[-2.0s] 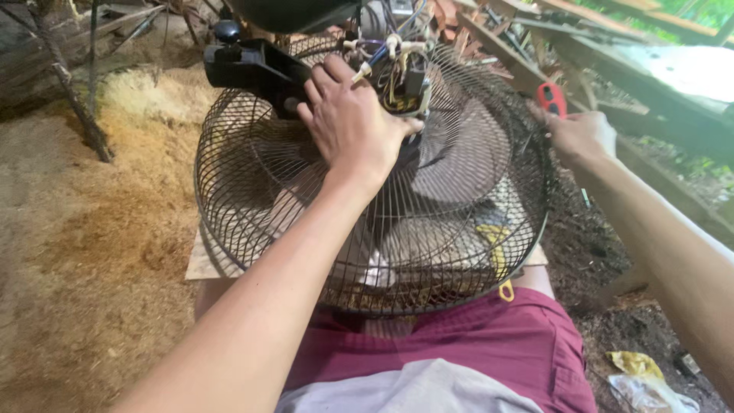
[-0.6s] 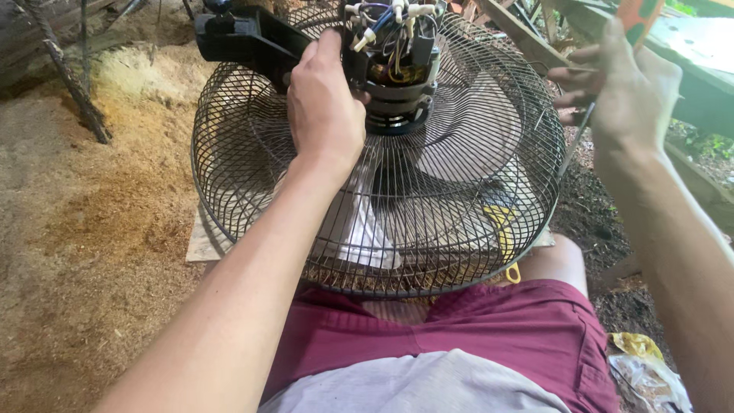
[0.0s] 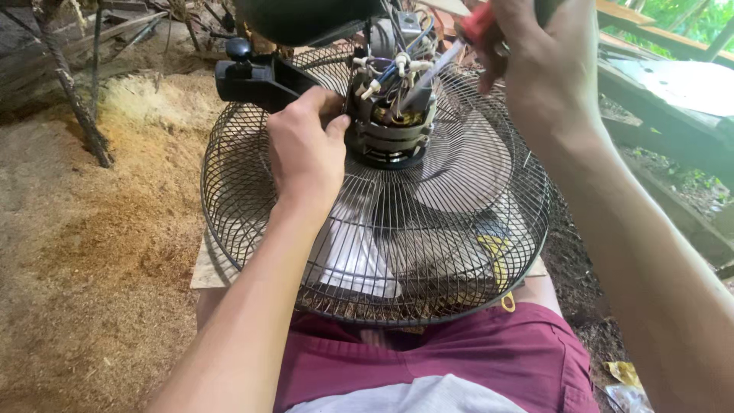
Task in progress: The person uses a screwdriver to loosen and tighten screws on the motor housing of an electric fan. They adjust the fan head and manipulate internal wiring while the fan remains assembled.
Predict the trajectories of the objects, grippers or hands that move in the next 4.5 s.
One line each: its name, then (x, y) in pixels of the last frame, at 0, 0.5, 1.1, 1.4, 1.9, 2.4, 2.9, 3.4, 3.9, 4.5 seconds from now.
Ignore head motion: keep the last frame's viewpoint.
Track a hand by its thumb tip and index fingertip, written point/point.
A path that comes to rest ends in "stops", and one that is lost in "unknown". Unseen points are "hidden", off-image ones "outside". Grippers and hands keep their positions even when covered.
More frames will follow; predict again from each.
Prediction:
red-handled screwdriver: (468, 37) (426, 37) (374, 38) (372, 37) (389, 20) (396, 9) outside outside stops
left hand: (345, 116)/(341, 101) (344, 116)/(349, 106) (354, 122)/(352, 113) (354, 120)/(349, 115) (354, 126)/(350, 117) (357, 117)/(352, 108) (355, 118)/(353, 112) (349, 123)/(352, 116) (357, 127)/(353, 124) (356, 127)/(351, 122)

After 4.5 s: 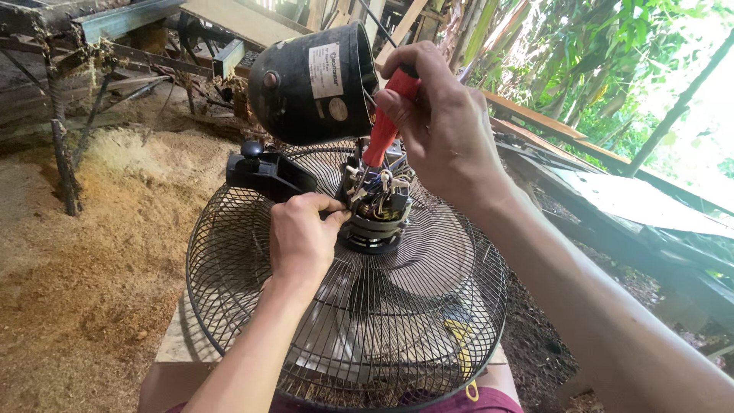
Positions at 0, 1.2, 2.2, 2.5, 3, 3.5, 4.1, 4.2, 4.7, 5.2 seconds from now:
red-handled screwdriver: (385, 132) (378, 135) (379, 135) (365, 138) (380, 125) (369, 123) stops
right hand: (383, 89)/(393, 71) (369, 59)/(398, 100) (376, 79)/(371, 52) (366, 96)/(371, 44) (363, 101)/(391, 47) (363, 97)/(377, 40) (353, 102)/(372, 48) (347, 101)/(372, 50) (356, 112)/(367, 44) (363, 107)/(375, 42)

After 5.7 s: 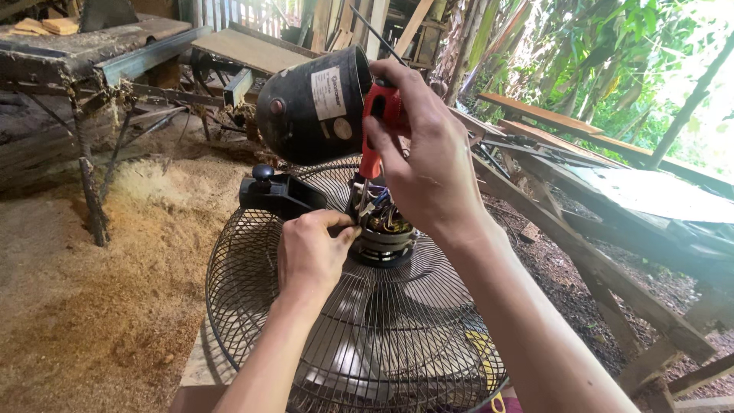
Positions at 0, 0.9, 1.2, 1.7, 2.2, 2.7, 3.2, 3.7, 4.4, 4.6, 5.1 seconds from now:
right hand: (370, 124)/(376, 66) (374, 137)/(367, 75) (357, 127)/(377, 77) (357, 126)/(368, 76) (359, 133)/(362, 69) (359, 131)/(363, 72) (369, 126)/(374, 75) (366, 123)/(375, 65) (369, 133)/(365, 64) (353, 129)/(368, 68) (365, 124)/(380, 74)

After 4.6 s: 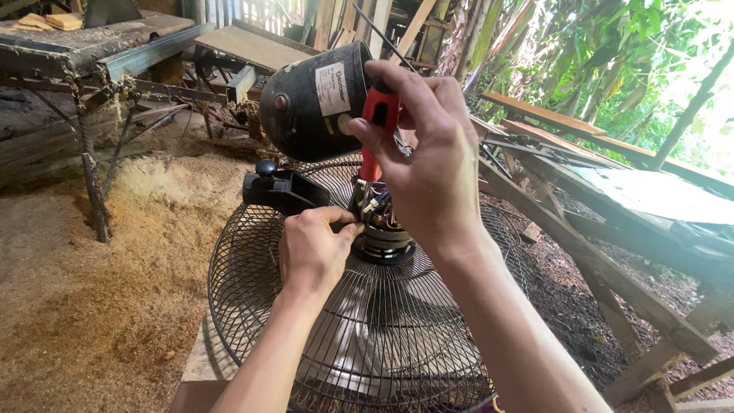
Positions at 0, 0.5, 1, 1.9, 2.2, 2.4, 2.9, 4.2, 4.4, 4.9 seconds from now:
right hand: (358, 125)/(374, 64) (370, 120)/(385, 70) (361, 125)/(378, 69) (357, 139)/(359, 90) (357, 127)/(374, 81) (392, 128)/(381, 61) (391, 124)/(384, 66) (388, 118)/(370, 72) (362, 120)/(360, 82) (374, 111)/(389, 74)

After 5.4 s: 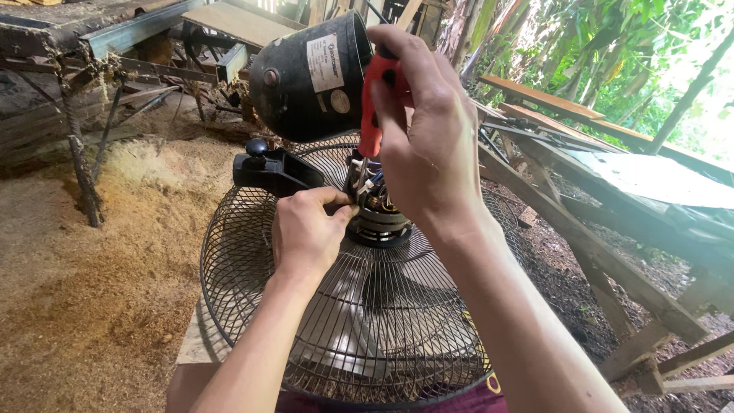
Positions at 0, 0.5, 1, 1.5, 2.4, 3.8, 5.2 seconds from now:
right hand: (376, 91)/(377, 33) (385, 95)/(373, 36) (380, 94)/(364, 32) (365, 98)/(361, 44) (350, 101)/(349, 45) (372, 91)/(373, 32) (396, 105)/(373, 44)

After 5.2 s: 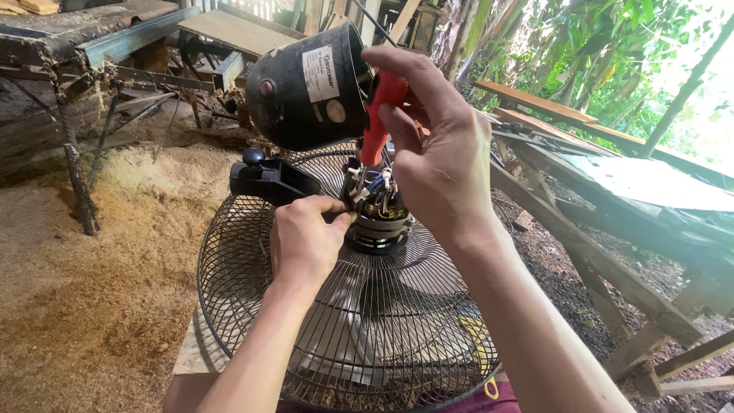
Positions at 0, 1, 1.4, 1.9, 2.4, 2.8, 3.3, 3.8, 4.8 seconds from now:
red-handled screwdriver: (378, 131) (405, 116) (432, 158) (434, 201) (436, 216) stops
right hand: (391, 116)/(368, 57) (433, 85)/(450, 24) (441, 124)/(451, 92) (412, 163)/(431, 178) (421, 179)/(420, 194) (421, 186)/(419, 197) stops

